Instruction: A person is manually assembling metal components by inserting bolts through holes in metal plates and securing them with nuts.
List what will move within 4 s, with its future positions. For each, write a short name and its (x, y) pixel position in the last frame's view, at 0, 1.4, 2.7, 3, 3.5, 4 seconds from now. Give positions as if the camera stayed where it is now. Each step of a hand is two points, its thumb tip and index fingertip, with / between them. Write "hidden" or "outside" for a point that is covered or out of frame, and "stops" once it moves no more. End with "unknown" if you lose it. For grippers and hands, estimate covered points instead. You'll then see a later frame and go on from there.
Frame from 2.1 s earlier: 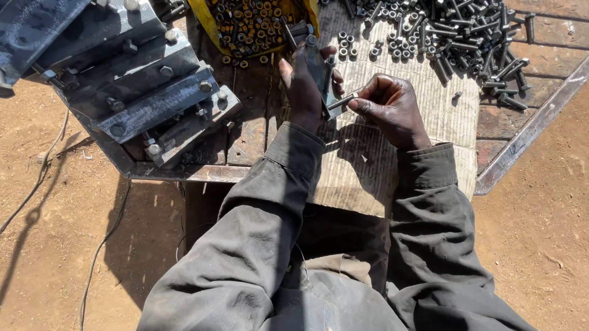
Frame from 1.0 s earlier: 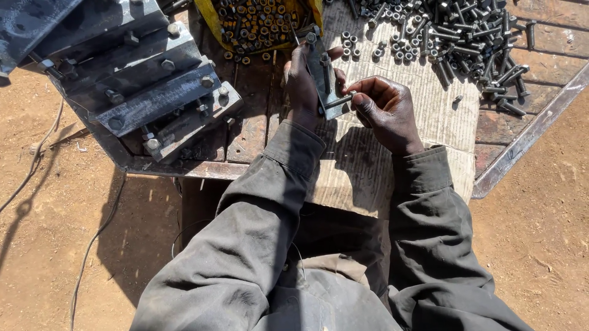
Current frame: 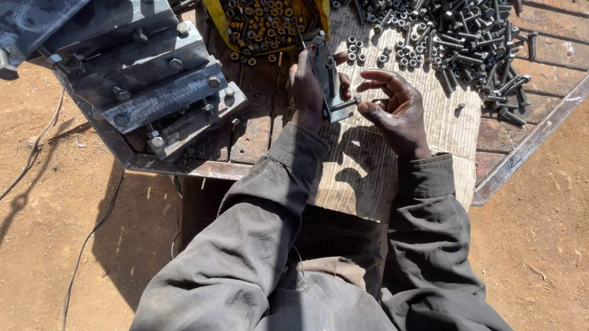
left hand: (310, 48)/(328, 52) (317, 45)/(340, 56) (316, 44)/(324, 57) (317, 45)/(320, 58) (316, 45)/(329, 59) (317, 44)/(321, 58)
right hand: (359, 101)/(359, 87) (356, 101)/(366, 74) (352, 106)/(357, 90) (349, 110)/(350, 103) (354, 103)/(357, 104) (357, 98)/(362, 112)

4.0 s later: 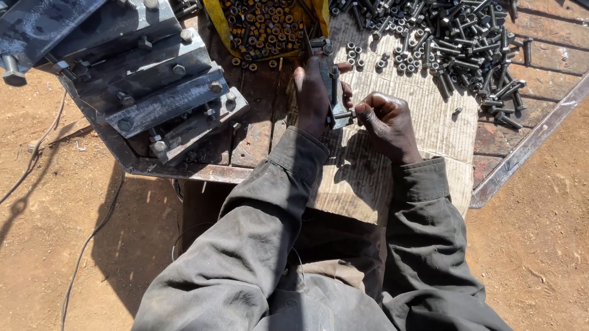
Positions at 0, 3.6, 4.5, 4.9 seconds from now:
steel angle bracket: (329, 84) outside (379, 71) (374, 73)
handful of hex nuts: hidden (403, 59) (404, 68) (416, 67)
left hand: (316, 53)/(320, 66) outside (396, 11)/(398, 31) (390, 13)/(400, 30)
right hand: (356, 105)/(360, 118) (396, 61)/(414, 58) (406, 39)/(402, 38) (416, 36)/(419, 28)

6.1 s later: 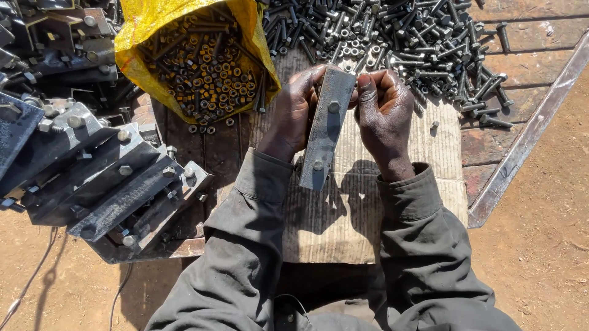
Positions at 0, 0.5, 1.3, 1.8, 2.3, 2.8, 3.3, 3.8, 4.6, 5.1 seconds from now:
steel angle bracket: (327, 128) (327, 128) (319, 125) (319, 125) (320, 125) (309, 115) (307, 116) (304, 116) (304, 116) (297, 116)
hex bolt: hidden hidden hidden (330, 172) (330, 172) (329, 161) (327, 165) (325, 166) (325, 166) (319, 165)
handful of hex nuts: (361, 113) (362, 114) hidden hidden hidden (366, 97) (349, 120) stops
left hand: (323, 66)/(339, 74) (321, 60)/(349, 76) (307, 62)/(339, 71) (309, 62)/(338, 67) (311, 61)/(342, 68) (328, 63)/(326, 63) (323, 67)/(328, 57) (320, 76)/(328, 55) (322, 76)/(329, 55) (315, 71)/(312, 69)
right hand: (360, 75)/(358, 88) (384, 66)/(358, 85) (356, 75)/(343, 87) (358, 74)/(344, 94) (362, 72)/(343, 81) (371, 87)/(360, 78) (341, 95)/(335, 90) (341, 94)/(348, 99) (344, 87)/(335, 93) (339, 91)/(334, 88)

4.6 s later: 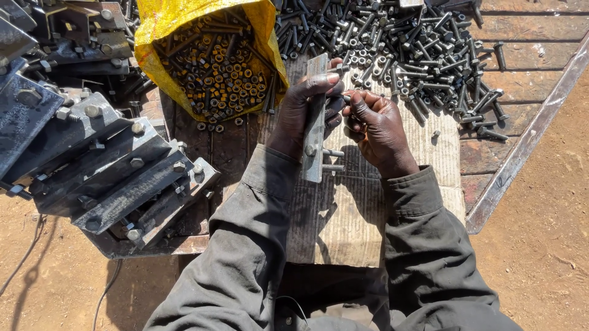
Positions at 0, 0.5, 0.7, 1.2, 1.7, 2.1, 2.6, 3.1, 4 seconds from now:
left hand: (336, 79)/(343, 60) (332, 74)/(329, 72) (335, 72)/(329, 73) (335, 74)/(325, 78) (333, 73)/(323, 78) (336, 74)/(330, 76) (333, 71)/(319, 81) (331, 71)/(319, 80) (333, 74)/(325, 80)

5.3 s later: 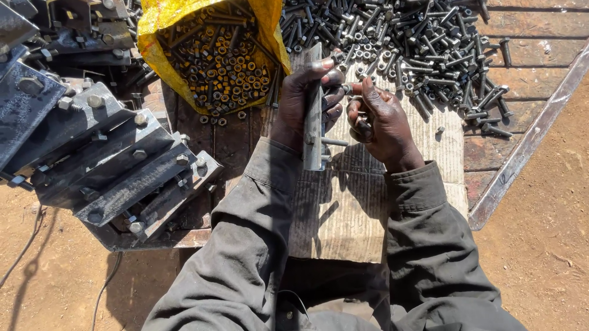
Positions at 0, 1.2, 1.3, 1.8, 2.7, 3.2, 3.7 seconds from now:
steel angle bracket: (313, 108) (336, 99) (347, 93) (344, 65) (304, 54) (310, 54) (312, 60)
hex bolt: (326, 158) (332, 143) (341, 133) (334, 107) (325, 96) (333, 100) hidden
handful of hex nuts: (364, 123) hidden hidden (374, 98) (354, 119) (361, 107) (355, 107)
left hand: (331, 66)/(329, 66) (338, 63)/(326, 57) (343, 68)/(326, 56) (338, 59)/(341, 75) (303, 63)/(304, 66) (306, 60)/(313, 62) (301, 71)/(315, 67)
right hand: (366, 77)/(346, 92) (346, 96)/(335, 102) (360, 88)/(347, 88) (376, 85)/(371, 75) (351, 89)/(340, 92) (342, 99)/(340, 91) (336, 104)/(333, 92)

